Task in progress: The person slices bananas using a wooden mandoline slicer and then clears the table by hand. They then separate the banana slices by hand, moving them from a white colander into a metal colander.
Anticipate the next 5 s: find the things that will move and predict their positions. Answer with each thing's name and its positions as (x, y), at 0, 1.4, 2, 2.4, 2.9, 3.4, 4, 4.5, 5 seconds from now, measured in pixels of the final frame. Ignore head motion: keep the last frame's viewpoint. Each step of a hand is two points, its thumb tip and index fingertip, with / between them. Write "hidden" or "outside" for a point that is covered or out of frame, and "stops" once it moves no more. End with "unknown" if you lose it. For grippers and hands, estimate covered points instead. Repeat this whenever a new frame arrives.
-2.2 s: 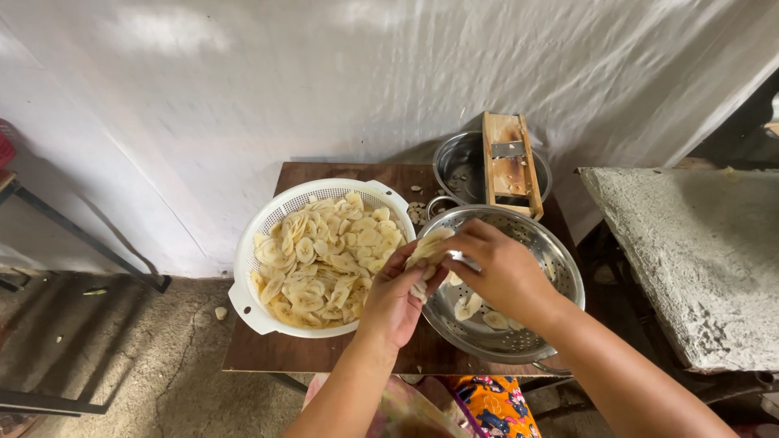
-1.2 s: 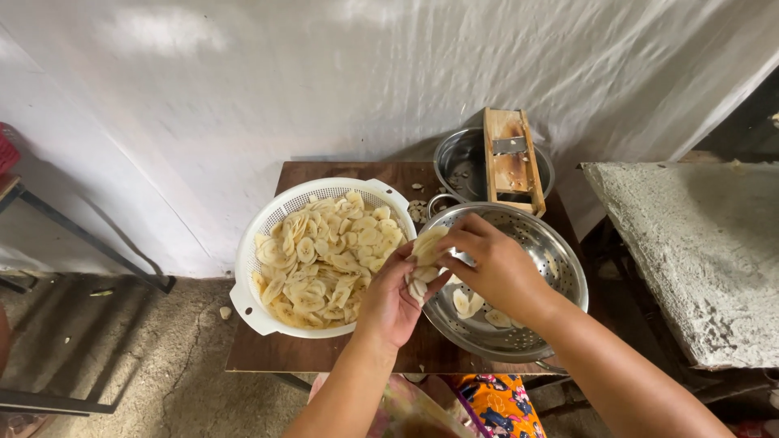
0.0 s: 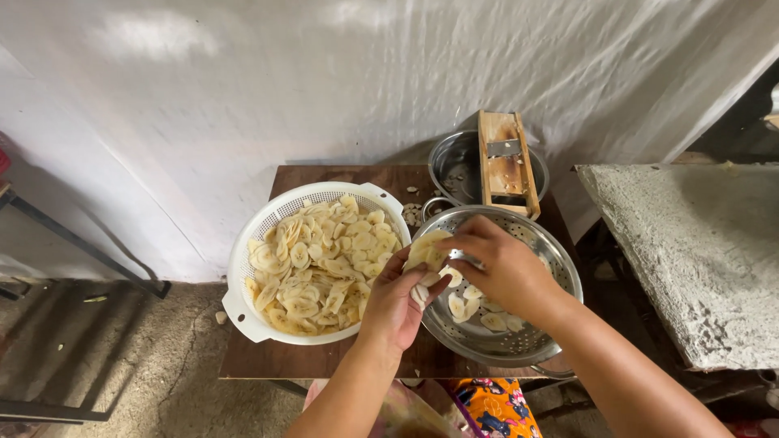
handful of banana slices: (427, 259) (430, 257) (434, 270) (433, 292) (435, 293) (434, 276) stops
left hand: (421, 267)/(423, 249) (412, 261)/(424, 249) (417, 268)/(429, 256) (421, 280)/(433, 269) (429, 284)/(439, 270) (425, 271)/(435, 258) (427, 269)/(434, 248) (424, 272)/(432, 252) (431, 276)/(434, 253)
right hand: (456, 265)/(443, 246) (474, 288)/(474, 277) (458, 276)/(449, 251) (453, 285)/(444, 265) (459, 290)/(460, 276) (475, 268)/(477, 261) (452, 272)/(435, 248) (460, 290)/(456, 276) (485, 285)/(485, 276)

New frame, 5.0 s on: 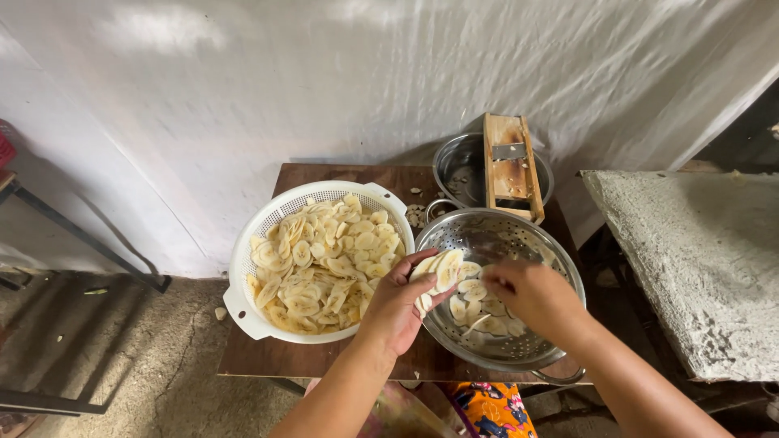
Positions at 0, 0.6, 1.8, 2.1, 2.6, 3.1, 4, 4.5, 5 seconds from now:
handful of banana slices: (438, 275) (437, 275) (439, 286) (454, 280) (447, 297) (450, 272) (464, 267) (462, 270) hidden
left hand: (433, 277)/(437, 254) (438, 276)/(438, 254) (435, 280)/(447, 263) (435, 268)/(455, 259) (438, 274)/(458, 263) (438, 266)/(451, 252) (458, 259)/(466, 248) (462, 269)/(466, 247) (450, 298)/(451, 295)
right hand: (488, 287)/(487, 278) (485, 286)/(482, 272) (503, 284)/(508, 273) (498, 283)/(501, 274) (472, 296)/(458, 280) (498, 281)/(497, 273) (490, 268)/(485, 250) (503, 259)/(498, 249) (503, 264)/(496, 249)

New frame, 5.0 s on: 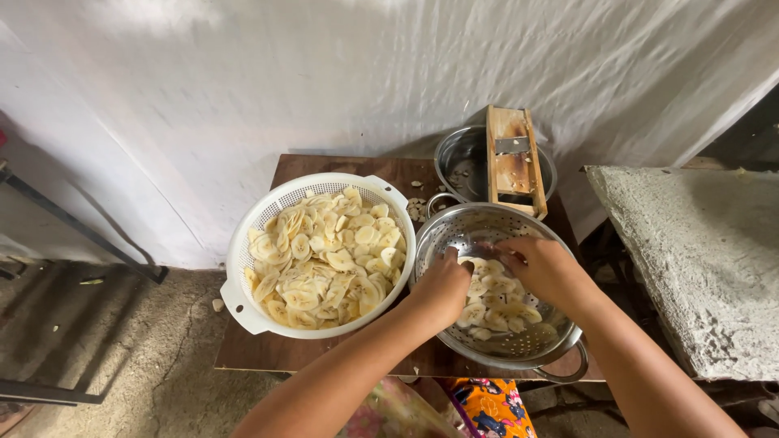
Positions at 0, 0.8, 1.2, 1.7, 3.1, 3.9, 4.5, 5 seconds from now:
handful of banana slices: hidden hidden (306, 217) (290, 202) (448, 260) (453, 284) stops
left hand: (449, 295)/(451, 292) (434, 269)/(441, 270) (310, 233)/(299, 201) (280, 198)/(289, 184) (434, 263)/(445, 232) (445, 277)/(454, 254) (439, 275)/(450, 250) (452, 271)/(452, 249)
right hand: (504, 262)/(498, 246) (495, 271)/(491, 257) (508, 284)/(502, 265) (490, 282)/(483, 265) (510, 246)/(508, 241) (477, 271)/(473, 255) (517, 265)/(515, 255) (464, 285)/(458, 261)

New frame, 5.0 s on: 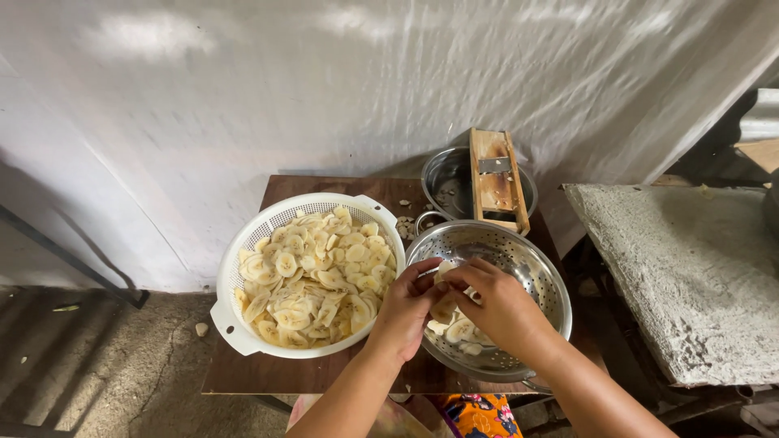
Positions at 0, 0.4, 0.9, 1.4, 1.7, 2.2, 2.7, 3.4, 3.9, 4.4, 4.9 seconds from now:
left hand: (441, 285)/(441, 263) (442, 286)/(441, 263) (437, 288)/(437, 261) (444, 288)/(442, 262) (442, 288)/(441, 264) (439, 292)/(442, 259) (446, 303)/(452, 269) (437, 302)/(437, 259) (441, 302)/(442, 264) (436, 304)/(440, 263) (433, 301)/(431, 256)
right hand: (454, 298)/(447, 275) (466, 287)/(458, 266) (495, 297)/(491, 288) (455, 296)/(452, 272) (488, 265)/(480, 248) (493, 281)/(488, 264) (460, 308)/(460, 294) (486, 309)/(486, 304) (453, 288)/(455, 274) (462, 293)/(466, 282) (480, 344)/(484, 337)

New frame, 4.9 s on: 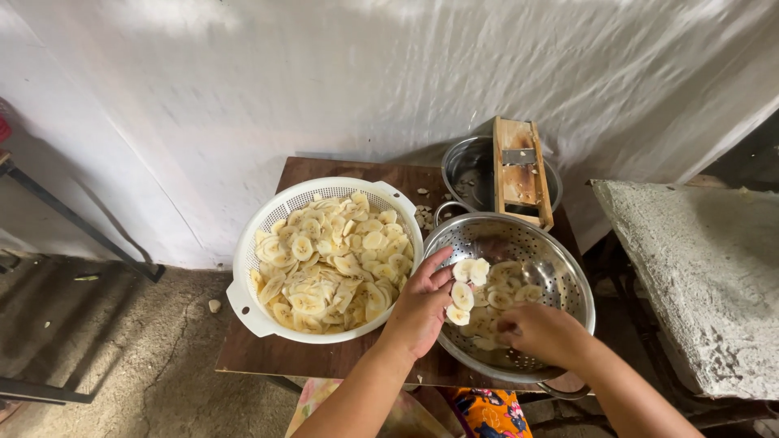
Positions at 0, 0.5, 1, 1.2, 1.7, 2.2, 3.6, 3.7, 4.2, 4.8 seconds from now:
handful of banana slices: (465, 287) (464, 288) (463, 282) (467, 270) (459, 266) (480, 276) hidden hidden hidden hidden
left hand: (452, 295)/(452, 249) (451, 298)/(452, 248) (451, 294)/(446, 247) (450, 285)/(445, 242) (445, 281)/(442, 236) (466, 284)/(468, 250) (471, 285)/(469, 275) (468, 288)/(473, 259) (466, 278)/(474, 261) (454, 289)/(452, 282)
right hand: (497, 341)/(500, 334) (477, 302)/(465, 287) (492, 322)/(493, 307) (472, 322)/(473, 302) (507, 290)/(503, 279) (498, 275)/(495, 260) (524, 257)/(517, 245) (515, 257)/(508, 243) (490, 260)/(480, 244) (499, 267)/(498, 253)

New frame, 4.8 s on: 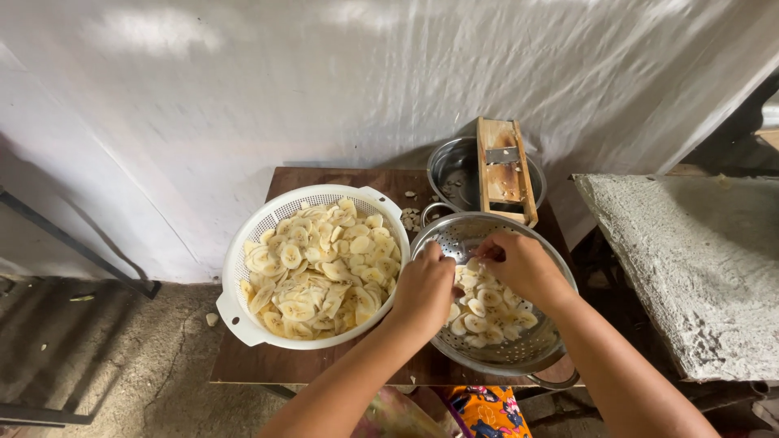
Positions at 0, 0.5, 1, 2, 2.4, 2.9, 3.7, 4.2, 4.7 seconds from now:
handful of banana slices: hidden hidden (376, 236) (394, 270) (374, 244) (367, 226) (396, 209) (403, 217) (417, 228)
left hand: (442, 288)/(439, 281) (395, 244)/(400, 235) (383, 251)/(376, 225) (380, 279)/(397, 263) (366, 235)/(370, 223) (353, 223)/(359, 205) (388, 212)/(392, 199) (397, 220)/(400, 207) (404, 241)/(416, 212)
right hand: (484, 264)/(483, 251) (487, 269)/(484, 259) (485, 280)/(481, 271) (476, 289)/(476, 283) (473, 288)/(471, 280) (400, 238)/(399, 214) (426, 222)/(425, 213) (486, 258)/(474, 250) (454, 238)/(453, 225)

